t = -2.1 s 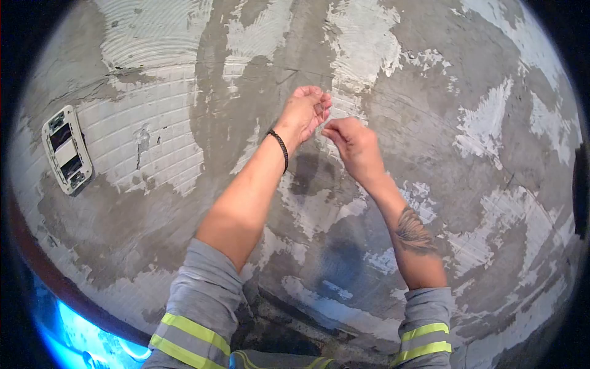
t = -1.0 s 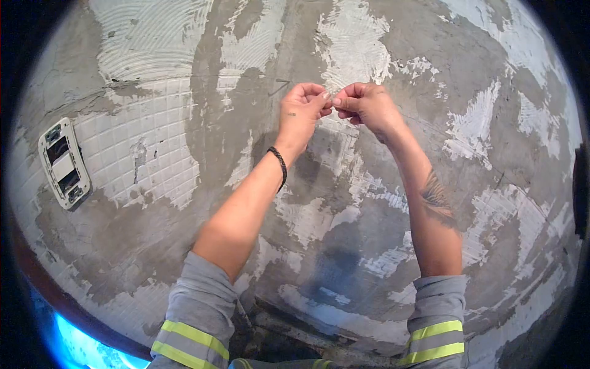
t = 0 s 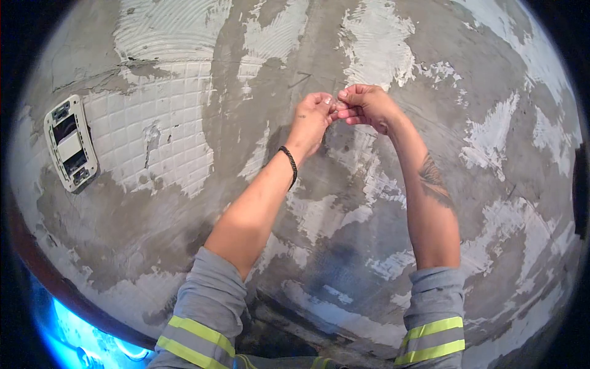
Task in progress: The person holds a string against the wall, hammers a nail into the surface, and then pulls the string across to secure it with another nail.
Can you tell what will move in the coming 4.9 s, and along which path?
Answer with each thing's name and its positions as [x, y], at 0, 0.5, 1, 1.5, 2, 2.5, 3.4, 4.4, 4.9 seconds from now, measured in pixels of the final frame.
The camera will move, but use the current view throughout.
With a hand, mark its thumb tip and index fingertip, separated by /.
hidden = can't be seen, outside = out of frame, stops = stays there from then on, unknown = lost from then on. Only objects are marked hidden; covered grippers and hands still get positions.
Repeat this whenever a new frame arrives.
thin string line: [336, 104] [338, 117] [367, 123] [366, 124] [359, 163] [362, 184] [368, 163] [358, 145] [360, 144]
left hand: [327, 95]/[329, 94] [333, 102]/[336, 102] [348, 113]/[352, 111] [353, 110]/[356, 107] [357, 125]/[360, 125] [379, 153]/[381, 148] [340, 116]/[351, 116] [359, 143]/[364, 146] [352, 135]/[357, 138]
right hand: [343, 92]/[342, 96] [345, 114]/[345, 112] [380, 119]/[378, 120] [414, 118]/[410, 107] [396, 108]/[392, 102] [376, 110]/[373, 105] [390, 111]/[390, 111] [364, 128]/[363, 125] [366, 128]/[369, 126]

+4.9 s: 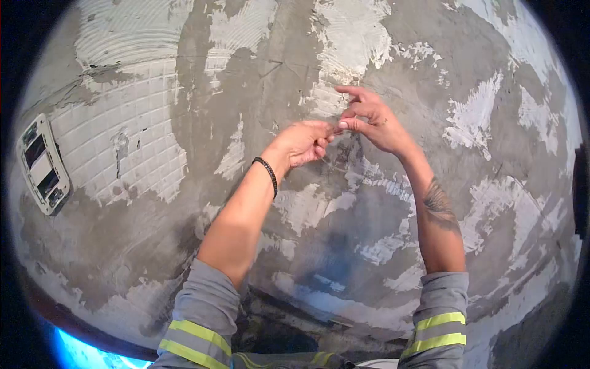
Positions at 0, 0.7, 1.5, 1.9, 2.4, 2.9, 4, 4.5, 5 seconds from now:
thin string line: [337, 130] [321, 120] [333, 112] [334, 113] [335, 118] [339, 129] [312, 110] [300, 125] [310, 124]
left hand: [329, 121]/[334, 124] [321, 99]/[320, 98] [328, 103]/[331, 97] [328, 109]/[328, 100] [331, 116]/[331, 111] [332, 121]/[335, 121] [306, 110]/[311, 107] [295, 111]/[299, 110] [305, 117]/[305, 118]
right hand: [343, 113]/[346, 111] [335, 117]/[327, 118] [344, 106]/[346, 95] [340, 109]/[337, 108] [342, 110]/[339, 112] [342, 106]/[342, 110] [316, 106]/[317, 101] [305, 126]/[305, 112] [319, 115]/[324, 107]

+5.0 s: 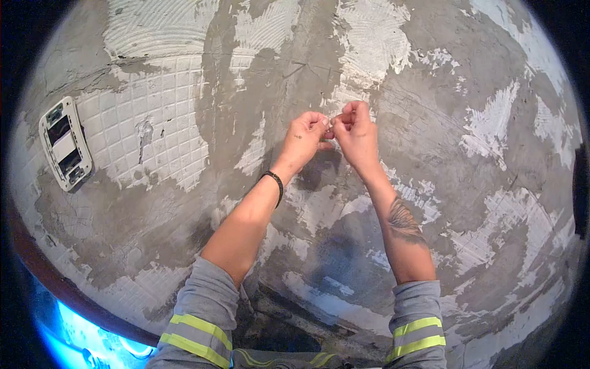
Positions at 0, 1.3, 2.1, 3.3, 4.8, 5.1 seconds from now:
thin string line: [330, 125] [331, 120] [308, 75] [307, 66] [293, 68] [273, 137]
metal nail: [298, 63] [298, 63] [298, 63] hidden [291, 66] [268, 133]
left hand: [325, 118]/[326, 119] [324, 100]/[325, 103] [295, 60]/[291, 61] [292, 55]/[294, 53] [301, 69]/[306, 60] [266, 137]/[273, 134]
right hand: [339, 117]/[343, 109] [341, 124]/[342, 118] [326, 68]/[326, 63] [311, 63]/[315, 61] [298, 59]/[298, 58] [276, 133]/[277, 126]

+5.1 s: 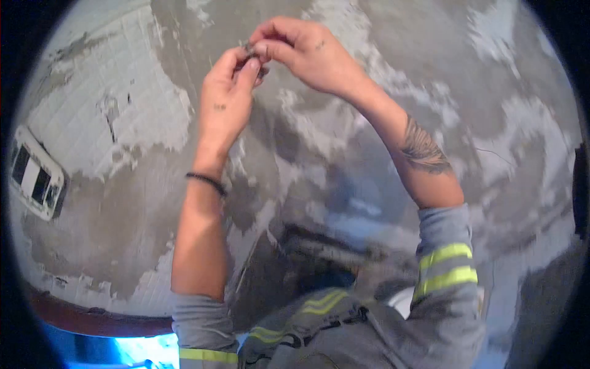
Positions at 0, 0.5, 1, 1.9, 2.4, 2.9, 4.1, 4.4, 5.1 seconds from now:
claw hammer with blue handle: hidden [419, 318] [419, 318] [419, 318] [419, 318] [419, 318] [412, 318] [412, 312] [421, 178]
thin string line: [258, 53] [319, 302] [427, 319] [444, 330] [469, 333] hidden hidden hidden hidden
metal nail: [250, 50] [319, 302] hidden hidden hidden hidden hidden hidden hidden
left hand: [249, 55]/[256, 51] [314, 303]/[312, 298] [413, 316]/[413, 311] [443, 332]/[443, 328] [467, 334]/[470, 328] [476, 342]/[477, 337] outside outside [204, 153]/[209, 137]
right hand: [260, 47]/[259, 40] [317, 308]/[318, 295] [456, 329]/[457, 328] [447, 327]/[445, 327] [474, 332]/[474, 331] [478, 340]/[477, 339] [407, 331]/[412, 326] [406, 325]/[410, 325] [409, 215]/[394, 225]

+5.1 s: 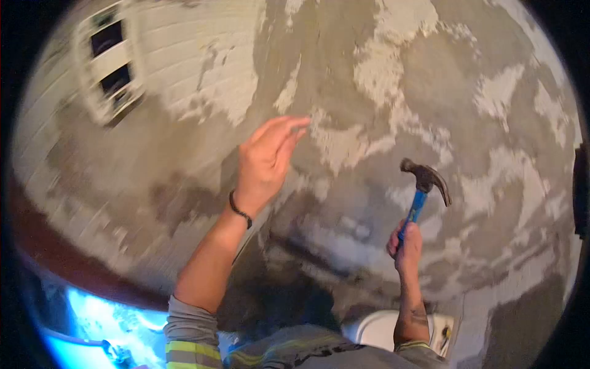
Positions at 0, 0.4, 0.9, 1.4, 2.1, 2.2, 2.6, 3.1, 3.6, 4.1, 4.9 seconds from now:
claw hammer with blue handle: [419, 196] [396, 85] [391, 83] [359, 11] outside outside [388, 3] [355, 6] [364, 6] [374, 8] [360, 23]
left hand: [294, 129]/[302, 119] [334, 9]/[334, 8] [330, 10]/[329, 8] stops
right hand: [411, 220]/[397, 228] [392, 94]/[389, 104] [389, 92]/[388, 101] [369, 35]/[378, 43] [366, 26]/[374, 32] [373, 28]/[376, 34] [370, 33]/[376, 39] [362, 30]/[376, 35] [364, 31]/[374, 38] [368, 34]/[374, 39] [357, 38]/[369, 42]

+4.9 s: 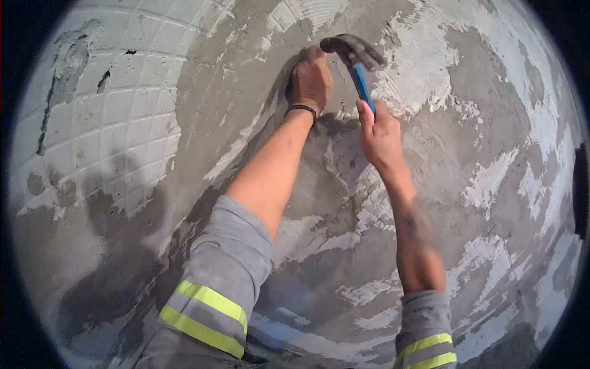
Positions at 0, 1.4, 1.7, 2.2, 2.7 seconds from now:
claw hammer with blue handle: [359, 77] [370, 66] [404, 142] [393, 73] [443, 54]
left hand: [327, 54]/[322, 50] [323, 54]/[320, 48] [312, 67]/[311, 57] [329, 48]/[325, 47] [328, 50]/[326, 50]
right hand: [358, 97]/[368, 107] [379, 95]/[380, 114] [406, 170]/[399, 185] [402, 111]/[398, 123] [421, 94]/[406, 102]

